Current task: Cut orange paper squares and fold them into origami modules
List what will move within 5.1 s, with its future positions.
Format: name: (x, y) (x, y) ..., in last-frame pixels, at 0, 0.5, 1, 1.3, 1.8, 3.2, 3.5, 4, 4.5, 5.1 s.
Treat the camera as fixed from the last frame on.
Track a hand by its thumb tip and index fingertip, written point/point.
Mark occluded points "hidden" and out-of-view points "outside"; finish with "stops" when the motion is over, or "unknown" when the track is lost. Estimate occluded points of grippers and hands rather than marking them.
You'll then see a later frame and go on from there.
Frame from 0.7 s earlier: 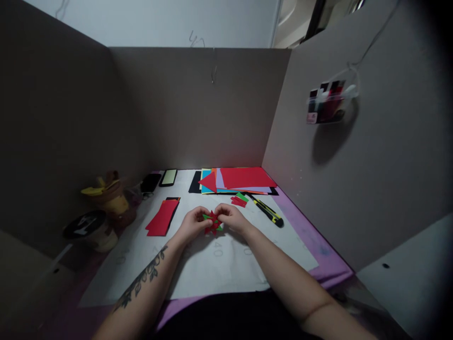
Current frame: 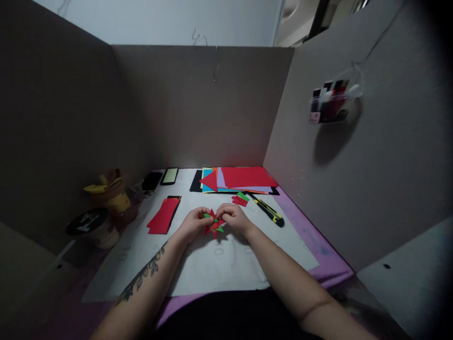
red and green origami star: (214, 223) (211, 218) (211, 218) (211, 217) (213, 215) (212, 214) (212, 210) (209, 208) (212, 214) (215, 214)
left hand: (215, 220)/(212, 215) (213, 215)/(208, 212) (214, 216)/(210, 210) (213, 212)/(204, 210) (217, 217)/(209, 210) (209, 212)/(202, 202) (206, 207)/(199, 200) (207, 211)/(203, 201) (209, 215)/(206, 205) (210, 212)/(206, 204)
right hand: (224, 216)/(217, 219) (216, 214)/(215, 215) (217, 212)/(215, 216) (219, 206)/(217, 202) (217, 211)/(220, 204) (214, 214)/(221, 218) (216, 210)/(218, 214) (223, 207)/(219, 196) (218, 207)/(217, 205) (219, 210)/(221, 205)

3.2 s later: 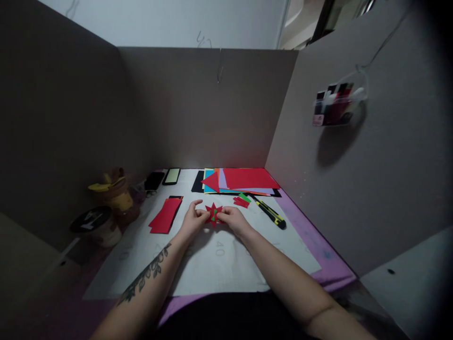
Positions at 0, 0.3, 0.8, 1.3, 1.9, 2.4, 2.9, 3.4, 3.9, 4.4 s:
right hand: (216, 215)/(223, 218) (218, 211)/(220, 214) (225, 207)/(221, 197) (220, 208)/(219, 206) (221, 211)/(223, 206) (217, 214)/(221, 212) (218, 214)/(221, 218) (216, 217)/(220, 219) (216, 215)/(219, 216) (220, 210)/(220, 207)

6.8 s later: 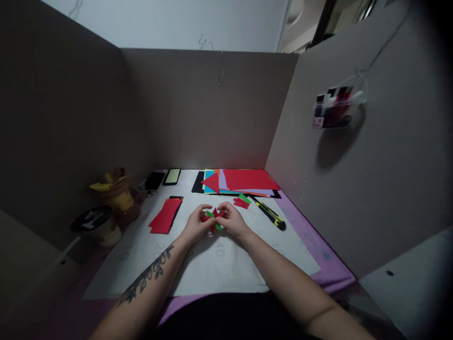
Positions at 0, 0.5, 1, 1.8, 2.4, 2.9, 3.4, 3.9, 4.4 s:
red and green origami star: (214, 220) (213, 216) (217, 205) (200, 165) (192, 167) stops
stack of red and orange paper strips: (165, 216) (165, 216) (165, 216) (165, 216) (165, 216) (165, 216) (172, 207) stops
left hand: (215, 219)/(212, 208) (213, 214)/(208, 202) (200, 202)/(200, 200) (198, 204)/(201, 211) unknown
right hand: (217, 219)/(219, 210) (219, 211)/(218, 212) (221, 206)/(224, 212) (202, 169)/(205, 168) (199, 171)/(198, 170) (192, 191)/(189, 192) (199, 232)/(195, 232) (203, 232)/(198, 232) (202, 224)/(198, 218)

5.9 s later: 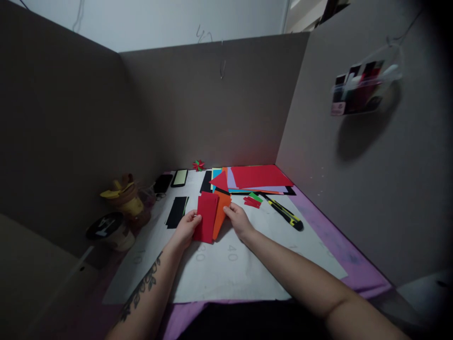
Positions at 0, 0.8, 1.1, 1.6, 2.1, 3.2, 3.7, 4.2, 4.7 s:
stack of red and orange paper strips: (206, 218) (216, 223) (221, 220) (209, 222) (209, 219) (176, 213) stops
orange paper strip: (222, 210) (227, 229) (231, 223) (221, 222) (222, 220) (219, 213) (212, 220) (211, 215) (217, 210)
black paper strip: hidden (196, 206) (180, 205) (176, 211) (176, 211) hidden hidden hidden hidden
left hand: (205, 216)/(204, 215) (193, 209)/(186, 206) (191, 209)/(185, 203) (211, 222)/(209, 212) (210, 220)/(209, 214) (198, 210)/(194, 201) (211, 218)/(211, 212) (216, 223)/(219, 221) (211, 213)/(208, 214)
right hand: (223, 207)/(223, 211) (218, 212)/(216, 210) (221, 210)/(221, 208) (222, 208)/(216, 214) (219, 213)/(219, 216) (225, 213)/(226, 200) (223, 221)/(217, 219) (221, 214)/(225, 218) (226, 208)/(229, 213)

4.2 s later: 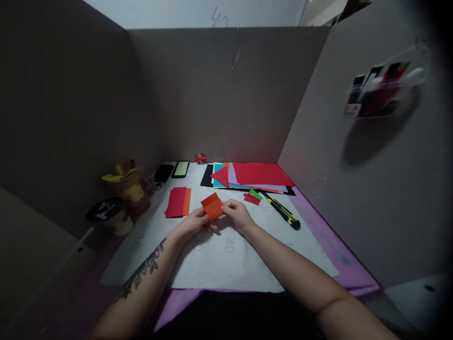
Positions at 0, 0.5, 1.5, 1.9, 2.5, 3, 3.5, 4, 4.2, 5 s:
orange paper strip: (212, 207) (219, 202) (217, 206) (217, 207) (217, 207) (217, 208) (219, 211) stops
left hand: (216, 215)/(219, 213) (212, 205)/(209, 206) (213, 211)/(206, 202) (213, 211)/(206, 202) (213, 210)/(206, 202) (212, 211)/(206, 201) (214, 214)/(208, 209) (214, 217)/(211, 200) (213, 217)/(213, 203) (212, 213)/(208, 200)
right hand: (222, 207)/(226, 211) (227, 202)/(229, 207) (225, 206)/(228, 209) (224, 206)/(228, 209) (224, 206)/(227, 209) (226, 206)/(229, 201) (227, 210)/(229, 204) stops

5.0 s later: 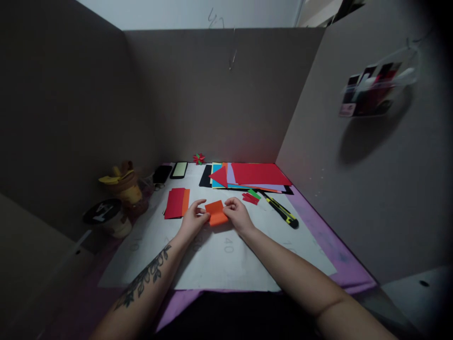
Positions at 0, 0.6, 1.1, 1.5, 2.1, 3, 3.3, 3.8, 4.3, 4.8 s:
right hand: (224, 210)/(227, 205) (225, 210)/(227, 205) (224, 209)/(226, 211) (225, 209)/(227, 212) (225, 208)/(229, 211) (224, 210)/(227, 213) (225, 211)/(228, 214) (225, 211)/(229, 213) (224, 213)/(228, 214) (226, 214)/(227, 217)

